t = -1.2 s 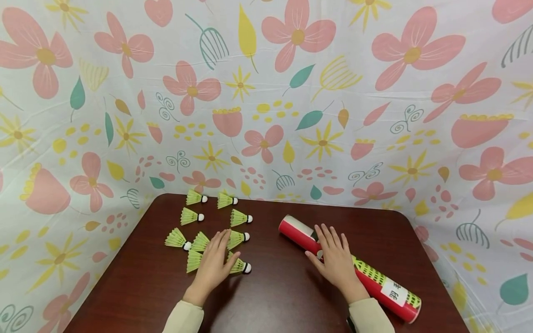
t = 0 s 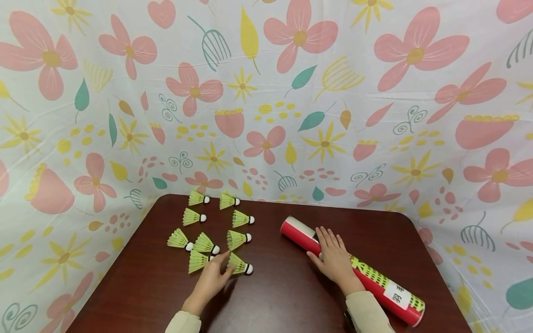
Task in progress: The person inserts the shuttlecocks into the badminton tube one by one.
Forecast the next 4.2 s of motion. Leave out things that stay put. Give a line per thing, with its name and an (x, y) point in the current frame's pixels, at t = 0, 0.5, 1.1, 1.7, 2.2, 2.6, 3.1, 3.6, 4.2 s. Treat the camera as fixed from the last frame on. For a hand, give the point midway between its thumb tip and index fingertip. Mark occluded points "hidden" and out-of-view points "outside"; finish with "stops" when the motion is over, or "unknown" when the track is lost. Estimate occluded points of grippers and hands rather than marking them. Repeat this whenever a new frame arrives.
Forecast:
red badminton tube: (351, 270) (351, 271) (350, 271) (348, 269) (347, 266) (347, 265) (344, 264) (340, 264) (330, 263)
yellow shuttlecock: (240, 265) (240, 265) (240, 266) (240, 267) (239, 264) (239, 259) (238, 250) (237, 237) (241, 235)
left hand: (242, 259) (242, 262) (241, 265) (241, 268) (240, 266) (241, 262) (238, 253) (237, 239) (244, 235)
right hand: (321, 242) (321, 243) (321, 245) (319, 246) (318, 246) (317, 247) (314, 248) (311, 249) (303, 252)

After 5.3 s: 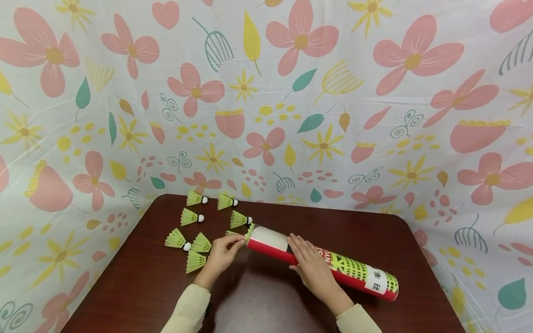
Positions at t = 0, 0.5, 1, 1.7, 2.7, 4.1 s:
yellow shuttlecock: (232, 234) (232, 234) (232, 234) (232, 234) (240, 241) (249, 236)
left hand: (254, 241) (256, 243) (256, 244) (239, 231) (241, 241) (250, 241)

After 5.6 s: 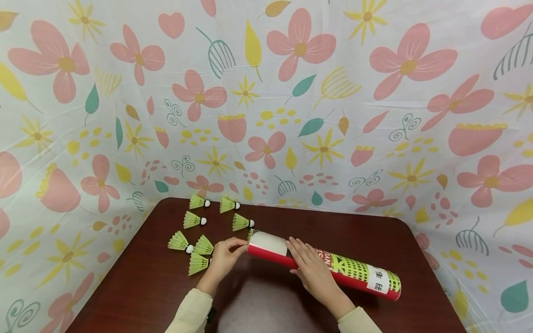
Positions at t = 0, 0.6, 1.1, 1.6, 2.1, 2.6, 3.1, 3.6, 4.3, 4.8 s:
yellow shuttlecock: (198, 265) (198, 265) (198, 265) (198, 265) (198, 265) (205, 260) (212, 256) (219, 249) (233, 241) (239, 243)
left hand: (258, 246) (255, 245) (232, 237) (204, 246) (198, 261) (202, 265) (209, 260) (218, 254) (232, 245) (242, 246)

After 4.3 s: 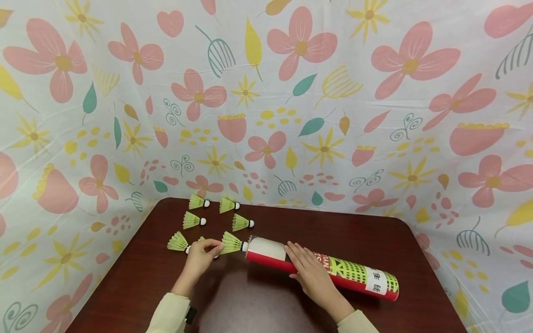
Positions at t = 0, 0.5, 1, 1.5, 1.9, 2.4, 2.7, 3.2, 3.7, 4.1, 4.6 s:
yellow shuttlecock: (233, 244) (240, 245) (243, 246) (245, 247) (247, 247) (247, 246) hidden hidden hidden hidden hidden
yellow shuttlecock: (202, 240) (202, 240) (202, 240) (202, 240) (202, 240) (202, 240) (202, 240) (202, 240) (207, 251) (211, 251) (217, 249)
left hand: (232, 246) (242, 247) (248, 250) (251, 253) (253, 254) (254, 254) (248, 253) (216, 242) (204, 247) (208, 251) (213, 249)

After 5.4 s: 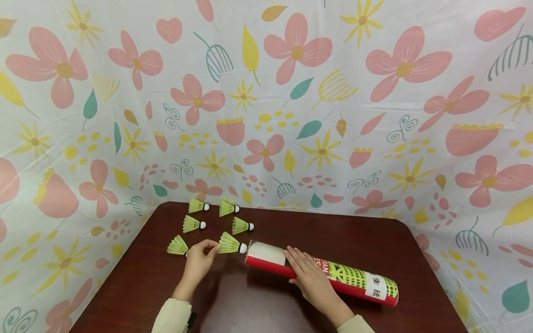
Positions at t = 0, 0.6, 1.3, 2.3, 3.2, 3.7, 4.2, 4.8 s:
yellow shuttlecock: (232, 244) (240, 247) (245, 247) (250, 248) hidden hidden hidden hidden
left hand: (228, 248) (241, 250) (248, 253) (255, 258) (247, 258) (228, 248) (202, 241) (178, 241)

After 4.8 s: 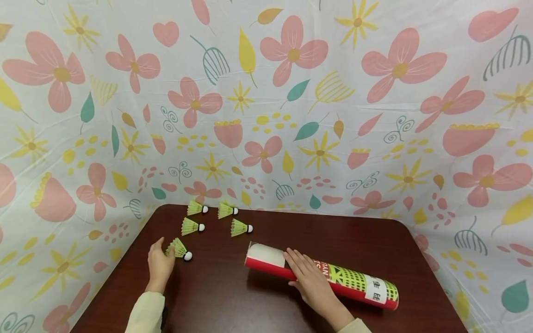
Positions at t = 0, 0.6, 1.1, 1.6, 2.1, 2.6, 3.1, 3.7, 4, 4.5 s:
yellow shuttlecock: (179, 250) (180, 251) (187, 253) (190, 253) (196, 252) (207, 249) (220, 247) (234, 248) stops
left hand: (176, 243) (179, 248) (183, 253) (186, 255) (192, 253) (204, 249) (217, 247) (231, 250) (237, 252) (239, 252)

